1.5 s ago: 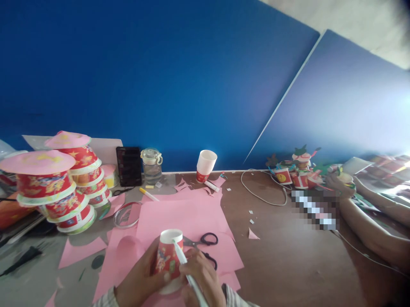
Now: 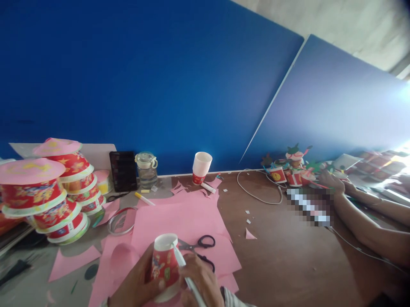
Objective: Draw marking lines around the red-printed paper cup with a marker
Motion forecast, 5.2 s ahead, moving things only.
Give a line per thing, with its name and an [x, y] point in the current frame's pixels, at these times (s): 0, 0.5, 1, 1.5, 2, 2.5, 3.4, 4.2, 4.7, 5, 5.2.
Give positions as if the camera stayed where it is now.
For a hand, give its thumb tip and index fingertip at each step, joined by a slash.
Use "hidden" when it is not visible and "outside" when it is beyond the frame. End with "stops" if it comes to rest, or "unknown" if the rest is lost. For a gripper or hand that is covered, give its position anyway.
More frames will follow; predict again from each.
white marker with green end: [189, 279] [191, 278] [194, 276] [193, 279] [183, 286] [181, 287] [190, 284] [193, 279] [192, 281] [197, 282] [198, 278]
right hand: [186, 295]/[179, 275] [186, 285]/[180, 271] [189, 282]/[183, 267] [188, 289]/[181, 273] [180, 306]/[173, 285] [179, 303]/[171, 285] [188, 298]/[181, 277] [190, 287]/[182, 270] [190, 290]/[182, 271] [196, 296]/[187, 273] [195, 292]/[188, 269]

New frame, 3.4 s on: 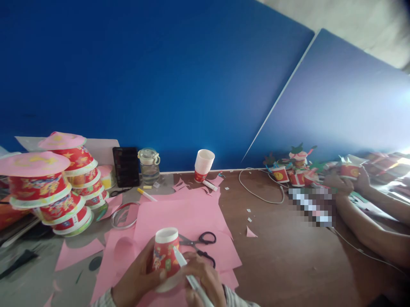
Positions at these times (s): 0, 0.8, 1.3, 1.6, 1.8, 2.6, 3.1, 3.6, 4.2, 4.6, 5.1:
white marker with green end: [192, 279] [195, 275] [194, 276] [198, 277] [199, 273] [192, 276] [187, 277] [187, 276] [189, 277] [195, 277] [198, 273]
right hand: [190, 292]/[182, 272] [191, 282]/[184, 266] [192, 285]/[184, 266] [197, 291]/[189, 268] [197, 287]/[189, 264] unknown

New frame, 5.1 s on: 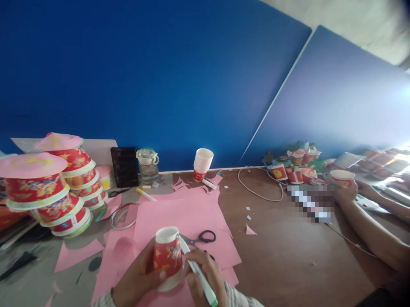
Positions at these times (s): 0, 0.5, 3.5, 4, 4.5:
white marker with green end: [197, 270] hidden hidden [180, 291] [184, 291]
left hand: [167, 273]/[170, 238] [167, 270]/[168, 237] [160, 262]/[166, 235] [162, 265]/[169, 240] [160, 261]/[168, 240]

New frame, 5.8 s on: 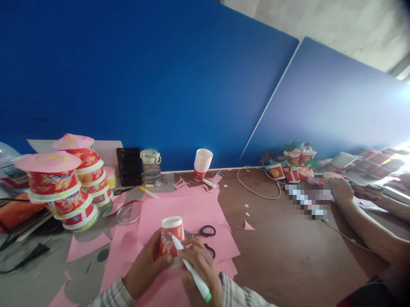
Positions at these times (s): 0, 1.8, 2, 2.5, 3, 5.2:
white marker with green end: [191, 269] [199, 255] [198, 257] [199, 257] [200, 258] [216, 243]
left hand: [175, 258]/[173, 231] [172, 256]/[174, 230] [173, 256]/[174, 229] [172, 256]/[173, 229] [168, 255]/[173, 231] [162, 251]/[169, 228]
right hand: [183, 271]/[178, 256] [199, 260]/[189, 243] [196, 263]/[185, 248] [192, 260]/[185, 247] [195, 259]/[188, 247] [220, 240]/[204, 236]

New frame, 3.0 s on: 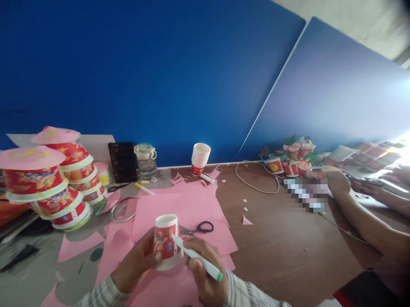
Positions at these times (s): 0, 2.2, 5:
white marker with green end: [197, 258] [214, 241] [190, 198]
pale yellow marker cap: [145, 182] [145, 182] [177, 205]
right hand: [191, 259]/[184, 246] [217, 238]/[201, 234] [180, 202]/[180, 203]

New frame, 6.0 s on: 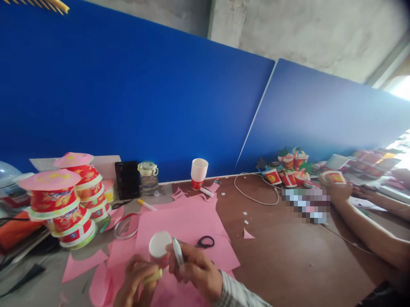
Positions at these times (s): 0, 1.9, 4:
white marker with green end: [179, 254] [171, 273] [190, 228]
pale yellow marker cap: [154, 276] [148, 254] [176, 221]
left hand: [152, 279]/[153, 267] [143, 262]/[146, 246] [170, 262]/[161, 235]
right hand: [179, 267]/[167, 264] [172, 277]/[160, 276] [187, 230]/[180, 222]

